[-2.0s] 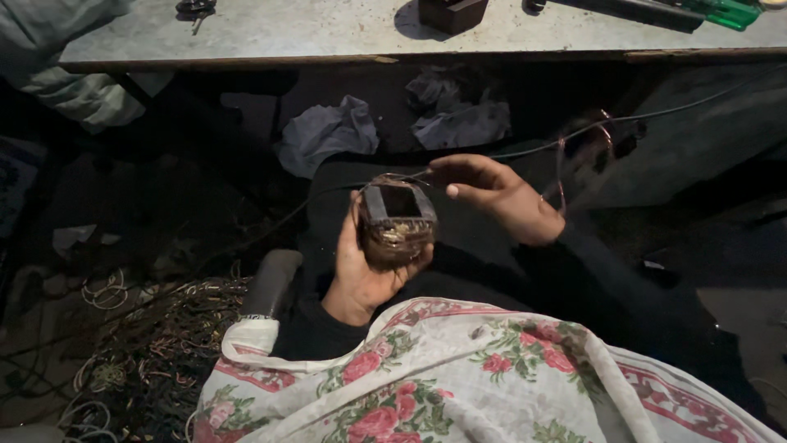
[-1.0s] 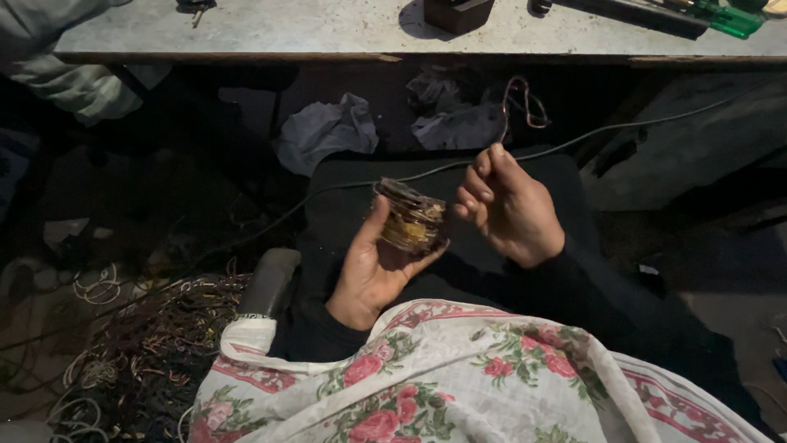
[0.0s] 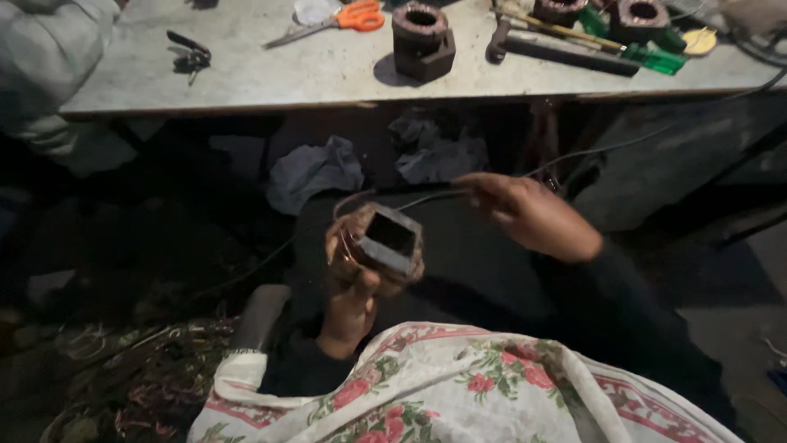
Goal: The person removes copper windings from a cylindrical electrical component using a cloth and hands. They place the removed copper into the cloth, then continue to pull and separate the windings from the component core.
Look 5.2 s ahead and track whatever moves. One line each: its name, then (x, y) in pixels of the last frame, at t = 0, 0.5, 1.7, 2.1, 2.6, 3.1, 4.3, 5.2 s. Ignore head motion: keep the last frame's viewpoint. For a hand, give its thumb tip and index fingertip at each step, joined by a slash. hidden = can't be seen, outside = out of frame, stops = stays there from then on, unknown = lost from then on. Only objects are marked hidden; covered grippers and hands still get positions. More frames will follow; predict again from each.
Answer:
copper-wound coil with square hollow core: (384, 245) (415, 275) (405, 260) (399, 259) (424, 271) (392, 248) (345, 236) (317, 238)
long copper wire strand: (541, 154) (594, 285) (591, 241) (580, 262) (598, 259) (450, 186) (539, 173) (505, 113)
left hand: (368, 282)/(355, 223) (387, 276)/(404, 233) (388, 256)/(400, 224) (388, 244)/(412, 226) (411, 289)/(417, 239) (362, 251)/(386, 224) (308, 226)/(333, 210) (269, 234)/(320, 211)
right hand: (474, 213)/(457, 188) (443, 227)/(418, 212) (462, 214)/(439, 207) (463, 236)/(410, 208) (455, 212)/(433, 223) (464, 189)/(450, 208) (780, 172)/(740, 189) (695, 79)/(663, 91)

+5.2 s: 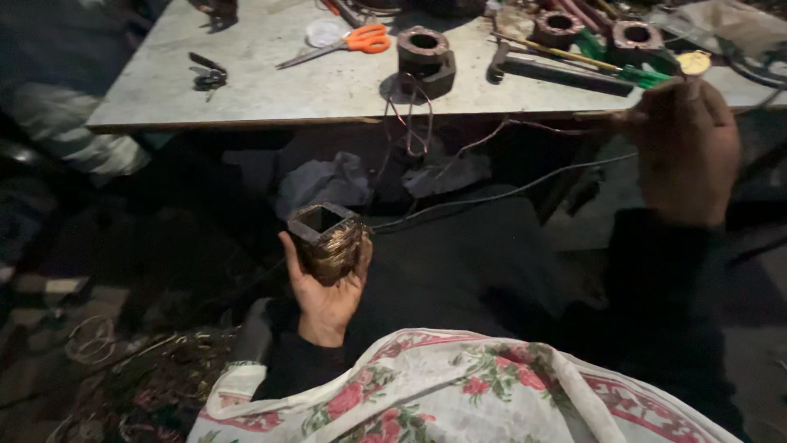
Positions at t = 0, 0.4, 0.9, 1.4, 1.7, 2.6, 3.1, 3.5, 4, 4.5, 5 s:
copper-wound coil with square hollow core: (326, 241) (309, 249) (313, 259) (300, 275) (297, 277) (289, 281) (292, 270) (299, 267) (358, 283) (349, 272) (317, 246)
long copper wire strand: (510, 123) (376, 82) (410, 109) (485, 208) (440, 192) (297, 142) (436, 171) (386, 128) (455, 164) (559, 181) (511, 191)
left hand: (281, 236)/(330, 215) (267, 248)/(319, 225) (282, 263)/(324, 242) (275, 278)/(344, 243) (266, 283)/(319, 252) (268, 280)/(321, 250) (251, 277)/(301, 250) (254, 273)/(317, 235) (324, 294)/(359, 236) (365, 303)/(342, 230) (349, 258)/(281, 221)
right hand: (695, 93)/(663, 104) (437, 201)/(432, 159) (352, 255)/(344, 239) (383, 191)/(377, 166) (354, 236)/(339, 198) (332, 218)/(324, 208) (357, 271)/(321, 257) (367, 218)/(364, 234) (476, 145)/(465, 165) (529, 202)/(508, 215) (484, 206)/(466, 216)

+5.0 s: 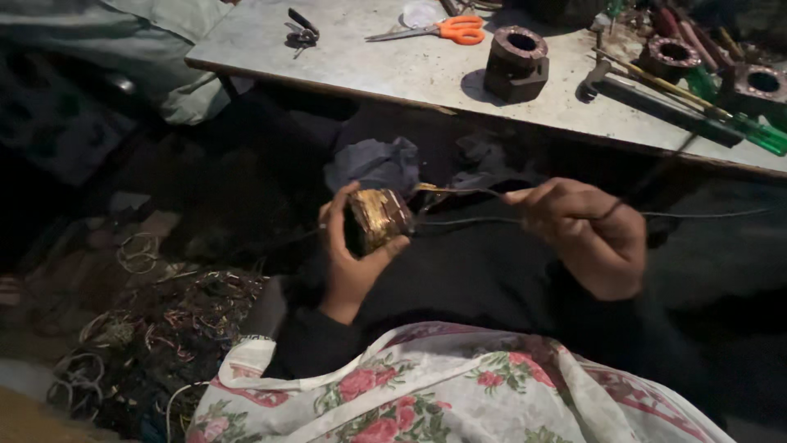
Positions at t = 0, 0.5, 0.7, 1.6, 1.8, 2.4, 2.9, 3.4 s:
copper-wound coil with square hollow core: (378, 220) (378, 231) (367, 230) (407, 240) (419, 248) (422, 240) (417, 244) (442, 265)
long copper wire strand: (603, 212) (521, 175) (531, 175) (495, 136) (528, 101) (382, 89) (598, 130) (652, 133)
left hand: (404, 240)/(351, 188) (376, 231)/(359, 205) (365, 229)/(348, 209) (417, 249)/(393, 223) (432, 268)/(417, 235) (423, 242)/(444, 231) (399, 269)/(428, 235) (423, 309)/(448, 262)
right hand: (569, 220)/(544, 226) (520, 202)/(505, 219) (498, 213)/(489, 205) (444, 196)/(425, 201) (450, 192)/(433, 204) (445, 204)/(435, 223) (586, 141)/(575, 153) (649, 147)/(608, 133)

